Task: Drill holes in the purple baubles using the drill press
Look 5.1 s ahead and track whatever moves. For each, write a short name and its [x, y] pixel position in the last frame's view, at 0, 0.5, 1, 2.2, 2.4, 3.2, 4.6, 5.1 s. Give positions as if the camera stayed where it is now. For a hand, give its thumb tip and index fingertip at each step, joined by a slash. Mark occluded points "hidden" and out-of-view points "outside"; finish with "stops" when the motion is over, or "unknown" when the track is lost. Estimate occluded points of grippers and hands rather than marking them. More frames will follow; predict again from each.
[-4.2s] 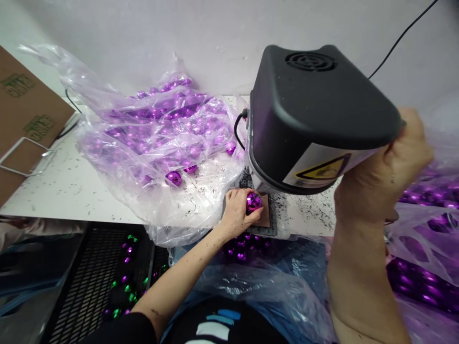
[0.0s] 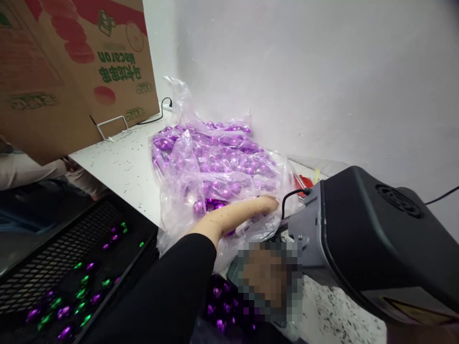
drill press lever with red grip: hidden hidden hidden outside outside outside outside [356, 336]
shiny purple bauble: hidden [204, 241] [209, 235] [261, 260] [264, 260] [272, 264] stops

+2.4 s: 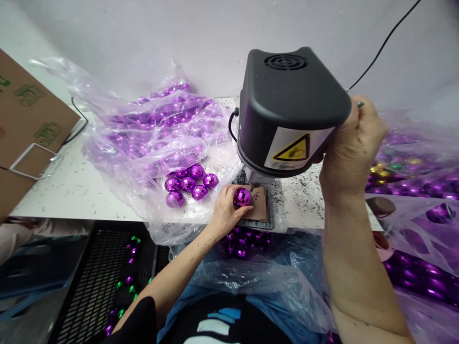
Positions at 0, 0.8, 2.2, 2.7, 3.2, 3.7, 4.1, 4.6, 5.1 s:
drill press lever with red grip: [356, 111] [357, 110] [321, 207] [300, 207] [362, 145] [359, 145] [357, 137] stops
shiny purple bauble: [242, 198] [250, 197] [251, 197] [251, 198] [248, 213] hidden hidden hidden hidden
shiny purple bauble: [210, 181] [210, 181] [210, 181] [210, 181] [210, 181] [212, 182] [215, 182] [233, 201] [247, 197]
left hand: [249, 205]/[243, 189] [256, 200]/[251, 189] [258, 202]/[250, 188] [258, 202]/[250, 189] [256, 221]/[249, 203] [214, 183]/[220, 178] [204, 170]/[218, 167] [238, 200]/[238, 194] [250, 204]/[248, 187]
right hand: [350, 98]/[329, 125] [346, 99]/[327, 127] [306, 191]/[295, 202] [292, 195]/[287, 200] [346, 114]/[333, 142] [342, 113]/[329, 139] [344, 106]/[329, 134] stops

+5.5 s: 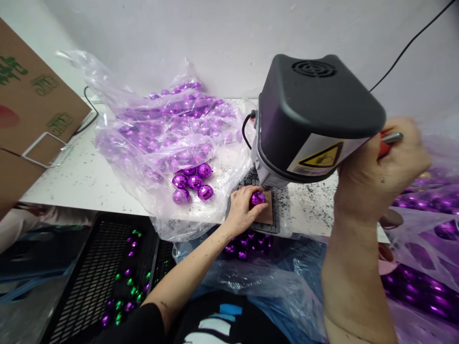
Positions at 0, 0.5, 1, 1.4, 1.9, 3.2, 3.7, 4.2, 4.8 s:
drill press lever with red grip: [384, 145] [362, 194] [339, 210] [328, 213] [347, 208] [375, 131] [377, 130] [378, 130] [374, 176]
shiny purple bauble: [205, 192] [205, 192] [205, 192] [205, 192] [205, 192] [204, 182] [245, 196] [258, 198] [258, 200]
left hand: [264, 205]/[260, 190] [263, 204]/[259, 192] [262, 205]/[259, 193] [263, 204]/[259, 193] [263, 205]/[258, 191] [207, 185]/[210, 173] [251, 198]/[247, 188] [262, 206]/[257, 190] [263, 205]/[259, 190]
right hand: [374, 115]/[349, 140] [343, 177]/[341, 182] [322, 199]/[321, 195] [317, 200]/[307, 202] [329, 194]/[321, 188] [369, 103]/[351, 133] unknown

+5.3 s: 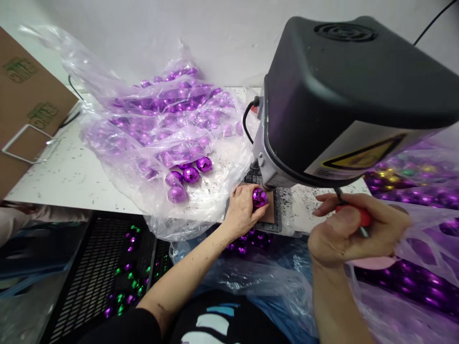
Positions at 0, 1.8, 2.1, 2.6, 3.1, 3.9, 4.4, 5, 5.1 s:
drill press lever with red grip: [356, 216] hidden [413, 129] [423, 120] [426, 118] [377, 208] [351, 217] [335, 217] [313, 209]
shiny purple bauble: [204, 164] [199, 167] [209, 169] [245, 198] [256, 199] stops
left hand: [264, 204]/[260, 190] [210, 167]/[206, 165] [217, 171]/[212, 159] [252, 202]/[247, 184] [259, 205]/[257, 187] [263, 203]/[259, 191] stops

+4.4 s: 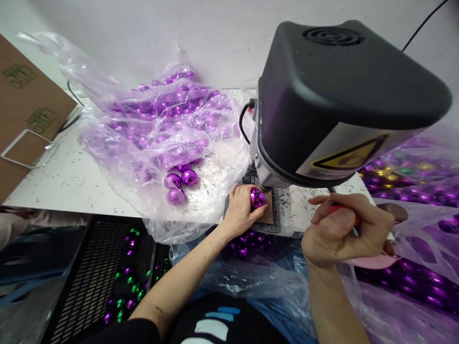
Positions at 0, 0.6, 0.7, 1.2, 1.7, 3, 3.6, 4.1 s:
drill press lever with red grip: [348, 216] [333, 216] [310, 209] [419, 136] hidden [419, 113] [422, 115] [367, 210]
shiny purple bauble: [257, 198] [257, 198] [256, 199] [254, 213] hidden hidden hidden hidden
shiny purple bauble: [189, 177] [189, 177] [189, 177] [189, 177] [189, 177] [251, 200] [256, 197] [256, 198]
left hand: [262, 203]/[257, 191] [263, 203]/[258, 191] [263, 204]/[257, 191] [261, 222]/[258, 203] [199, 184]/[198, 175] [258, 207]/[252, 194] [263, 202]/[257, 191] [262, 202]/[257, 193]
right hand: [336, 204]/[318, 198] [322, 210]/[314, 203] [314, 210]/[308, 203] [455, 102]/[380, 139] [450, 107]/[386, 141] [441, 80]/[378, 126] [440, 87]/[375, 130] [348, 193]/[332, 197]

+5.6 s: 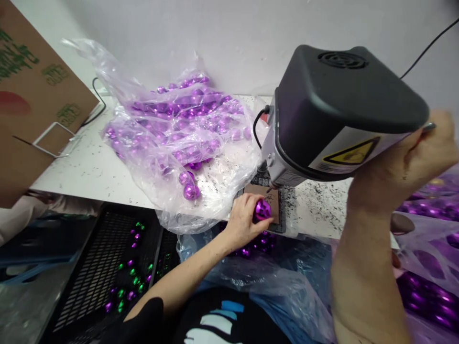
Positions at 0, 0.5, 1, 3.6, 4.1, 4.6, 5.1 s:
drill press lever with red grip: [417, 137] [417, 138] [417, 139] hidden [418, 131] [374, 204] [354, 211]
shiny purple bauble: [191, 192] [193, 191] [216, 200] [261, 199] [264, 197] stops
left hand: [271, 219]/[266, 200] [200, 194]/[204, 187] [209, 192]/[207, 187] [271, 204]/[262, 191] stops

